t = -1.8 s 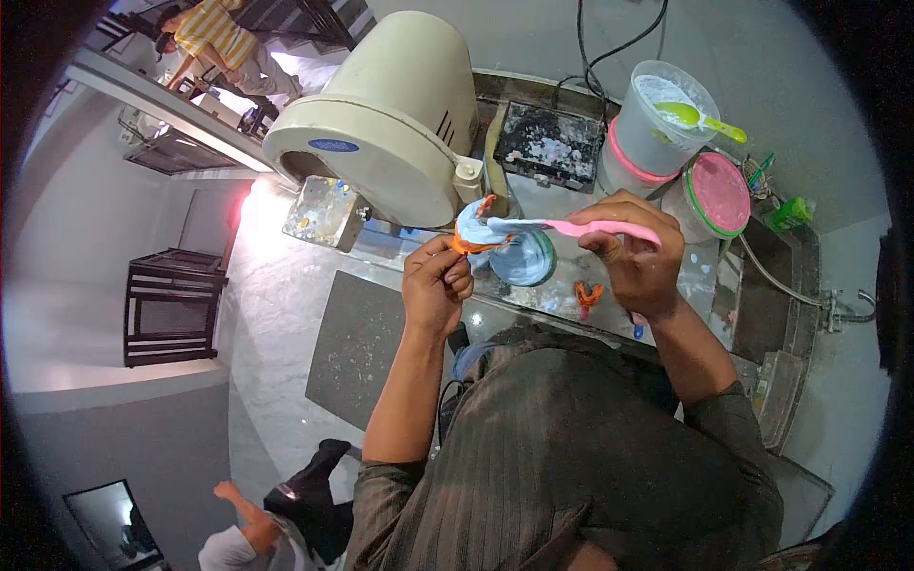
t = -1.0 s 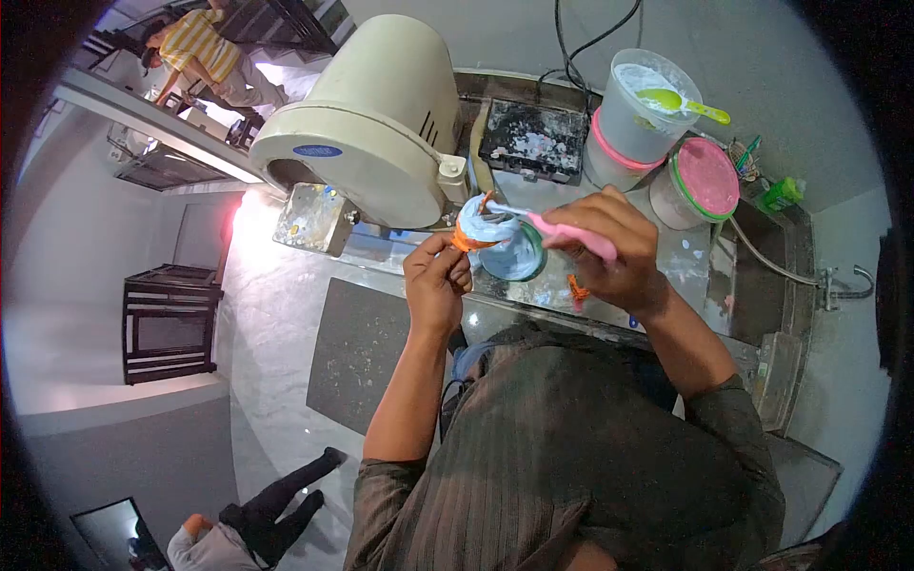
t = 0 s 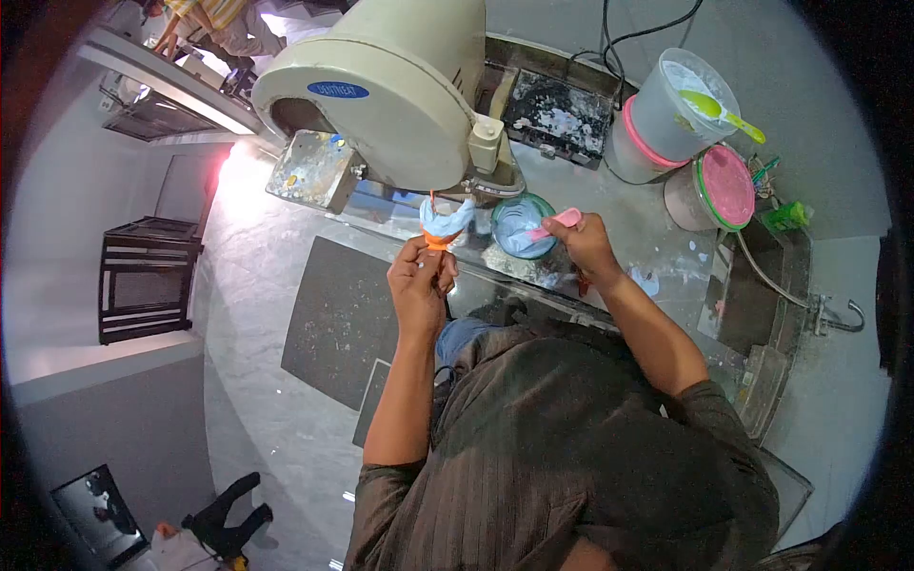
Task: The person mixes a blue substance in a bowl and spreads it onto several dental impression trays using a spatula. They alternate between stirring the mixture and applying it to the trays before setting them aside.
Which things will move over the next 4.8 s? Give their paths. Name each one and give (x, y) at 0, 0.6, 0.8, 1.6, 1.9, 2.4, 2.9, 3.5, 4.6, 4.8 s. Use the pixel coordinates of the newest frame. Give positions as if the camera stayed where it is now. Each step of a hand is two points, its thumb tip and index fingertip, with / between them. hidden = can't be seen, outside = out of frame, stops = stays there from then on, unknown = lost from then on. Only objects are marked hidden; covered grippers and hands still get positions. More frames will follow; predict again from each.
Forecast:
orange dental impression tray with blue paste: (443, 226) (507, 213) (525, 207) (524, 195) (517, 193) (532, 198) (538, 212) (512, 261) (551, 273) (551, 273)
pink-handled spatula: (551, 226) (593, 194) (577, 199) (536, 205) (537, 224) (548, 212) (579, 195) (555, 218) hidden hidden
left hand: (436, 247)/(442, 243) (513, 239)/(512, 233) (528, 237)/(529, 234) (528, 225)/(528, 224) (523, 223)/(523, 222) (534, 231)/(535, 230) (536, 241)/(539, 239) (484, 278)/(499, 270) (521, 282)/(538, 280) (524, 281)/(538, 280)
right hand: (545, 219)/(546, 227) (616, 180)/(610, 193) (595, 192)/(595, 189) (549, 210)/(551, 194) (555, 235)/(562, 222) (558, 218)/(565, 203) (602, 186)/(600, 179) (551, 210)/(568, 217) (650, 147)/(558, 190) (663, 157)/(568, 185)

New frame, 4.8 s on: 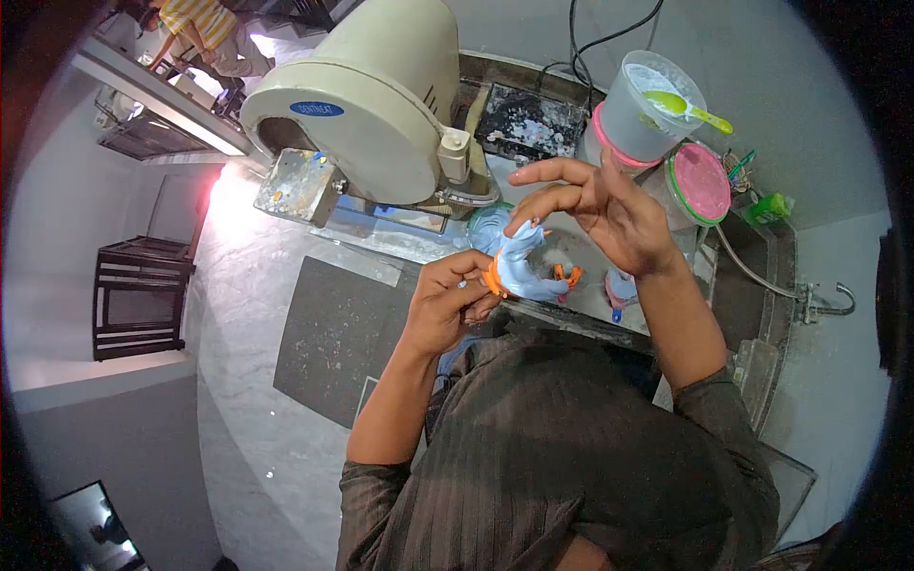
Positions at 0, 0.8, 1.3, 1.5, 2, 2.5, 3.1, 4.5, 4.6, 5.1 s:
orange dental impression tray with blue paste: (516, 268) (504, 260) (496, 254) (484, 252) (441, 279) (433, 273) (445, 251) (475, 233) stops
pink-handled spatula: hidden hidden (525, 220) (525, 220) (521, 218) (515, 230) (529, 215) (500, 239) stops
left hand: (489, 278)/(504, 276) (477, 272)/(494, 269) (471, 266)/(485, 264) (461, 265)/(474, 260) (433, 293)/(437, 290) (424, 289)/(431, 284) (434, 272)/(441, 266) (465, 251)/(473, 246) stops
right hand: (609, 146)/(521, 181) (595, 245)/(548, 185) (563, 314)/(556, 203) (574, 250)/(573, 173) (523, 216)/(533, 207) (519, 234)/(516, 231) (558, 201)/(554, 208) (521, 246)/(520, 231) (522, 252)/(522, 235) (530, 246)/(529, 232)

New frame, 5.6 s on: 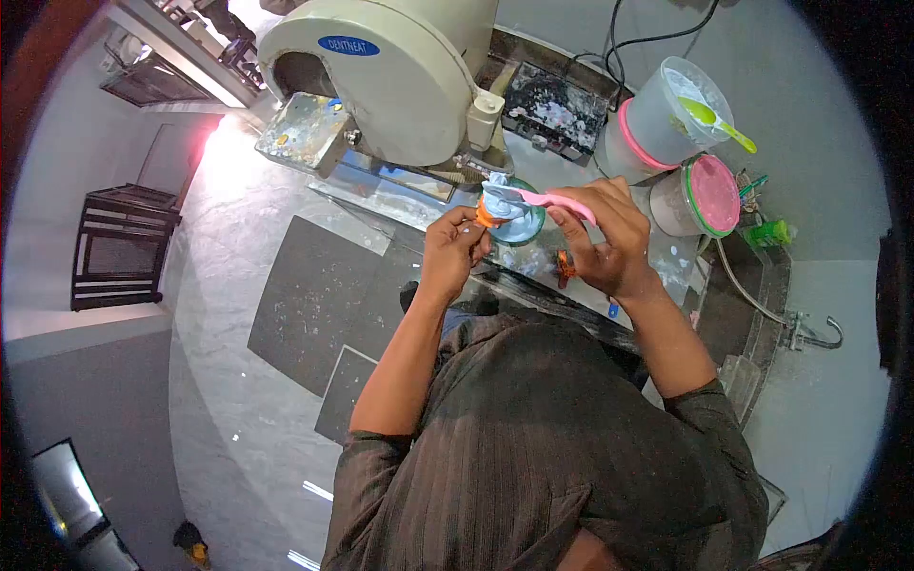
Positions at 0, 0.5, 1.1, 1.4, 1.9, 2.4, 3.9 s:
orange dental impression tray with blue paste: (494, 204) (491, 201) (459, 208) (454, 211) (457, 208) (473, 205) (474, 204)
pink-handled spatula: (538, 198) (557, 207) (535, 191) (531, 206) (557, 185) (559, 202) (571, 196)
left hand: (482, 223)/(489, 221) (477, 219)/(484, 217) (445, 226)/(454, 222) (441, 229)/(449, 224) (441, 227)/(451, 222) (456, 221)/(467, 219) (458, 221)/(467, 219)
right hand: (559, 212)/(559, 197) (580, 218)/(578, 203) (550, 193)/(542, 192) (539, 207)/(534, 204) (584, 175)/(579, 186) (594, 207)/(577, 191) (618, 215)/(595, 191)

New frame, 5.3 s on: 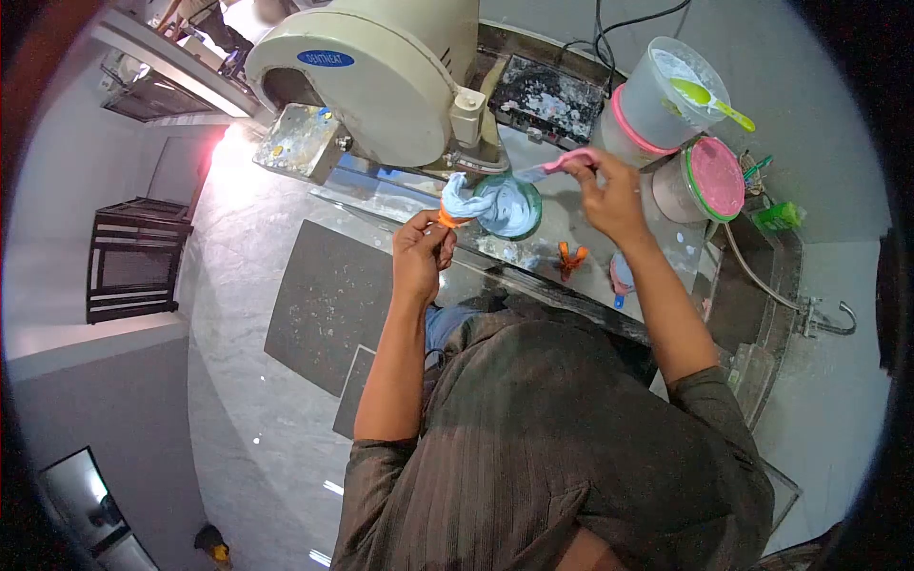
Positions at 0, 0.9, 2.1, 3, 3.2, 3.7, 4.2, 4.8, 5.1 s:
orange dental impression tray with blue paste: (460, 204) (449, 203) (520, 182) (517, 187) (517, 191) (509, 203) (517, 217) (548, 231) (548, 224)
pink-handled spatula: (557, 164) (553, 172) (515, 178) (517, 185) (517, 181) (573, 151) (549, 199) stops
left hand: (444, 224)/(452, 218) (444, 225)/(449, 220) (518, 212)/(541, 223) (514, 216)/(519, 219) (515, 219)/(519, 218) (504, 229)/(505, 229) (503, 238)/(512, 234) (529, 253)/(536, 247) (528, 245)/(534, 243)
right hand: (573, 164)/(568, 163) (576, 160)/(574, 174) (537, 199)/(546, 186) (541, 205)/(551, 191) (538, 203)/(546, 187) (589, 153)/(592, 159) (594, 135)/(580, 138) (645, 123)/(554, 180) (670, 145)/(571, 176)

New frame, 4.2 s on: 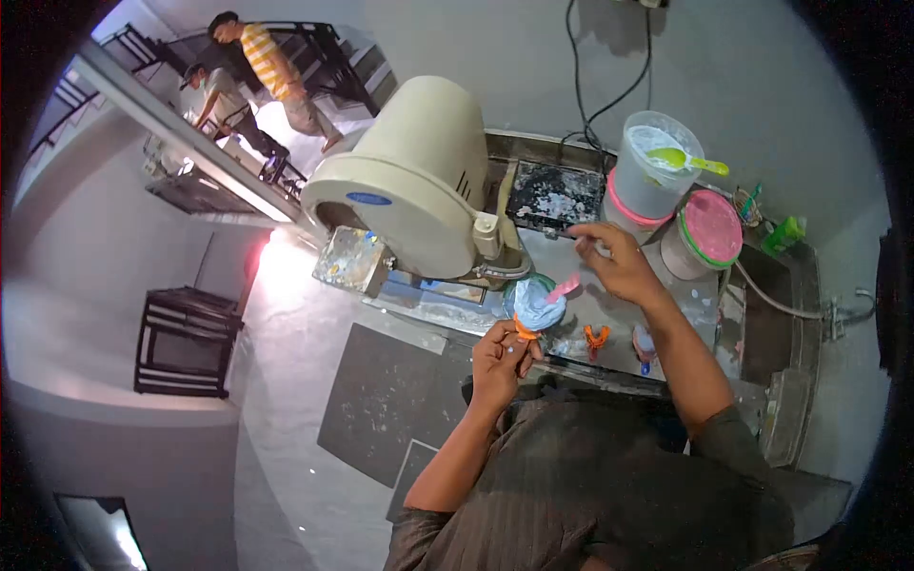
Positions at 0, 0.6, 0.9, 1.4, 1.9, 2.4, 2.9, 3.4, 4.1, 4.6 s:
orange dental impression tray with blue paste: (533, 315) (556, 323) (555, 318) (554, 312) (567, 320) (569, 318) (571, 311) (569, 303) (569, 295) (571, 302)
left hand: (523, 334)/(531, 329) (542, 343)/(548, 338) (541, 337)/(546, 334) (539, 334)/(546, 329) (553, 338)/(558, 333) (556, 337)/(561, 332) (560, 330)/(565, 325) (561, 324)/(565, 316) stops
right hand: (580, 239)/(575, 238) (615, 219)/(552, 284) (634, 234)/(563, 279) (638, 294)/(601, 248) (614, 242)/(578, 292) (621, 252)/(589, 283) (608, 325)/(608, 257) (585, 335)/(597, 258) (613, 280)/(601, 225) (613, 293)/(605, 234)

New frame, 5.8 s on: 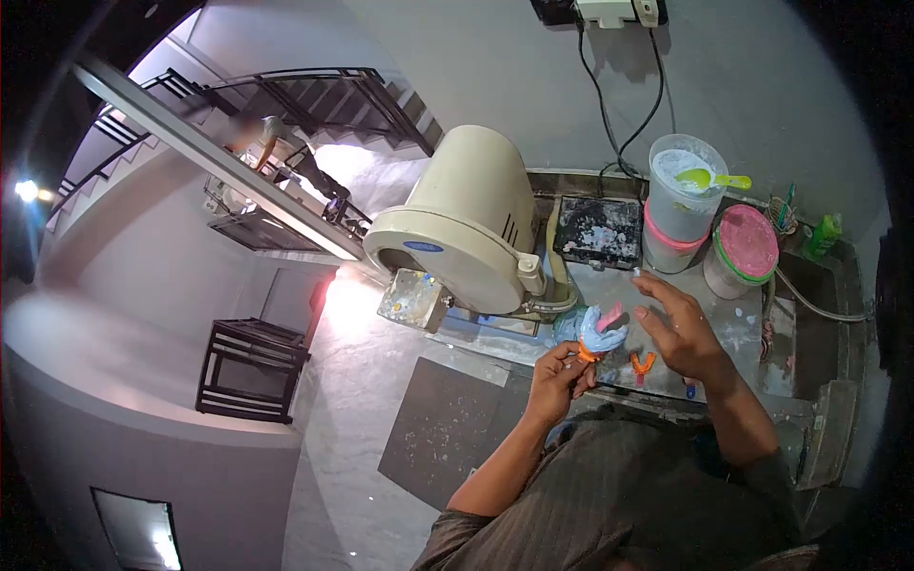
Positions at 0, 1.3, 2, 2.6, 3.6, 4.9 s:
orange dental impression tray with blue paste: (598, 338) (611, 345) (599, 341) (602, 336) (531, 354) (573, 327)
left hand: (585, 357)/(592, 352) (589, 354)/(597, 354) (581, 354)/(590, 353) (584, 351)/(593, 350) (517, 369)/(525, 365) (576, 347)/(577, 341)
right hand: (642, 313)/(640, 284) (610, 365)/(598, 331) (638, 346)/(613, 297) (632, 366)/(617, 298) (597, 322)/(601, 320) (591, 321)/(590, 313)

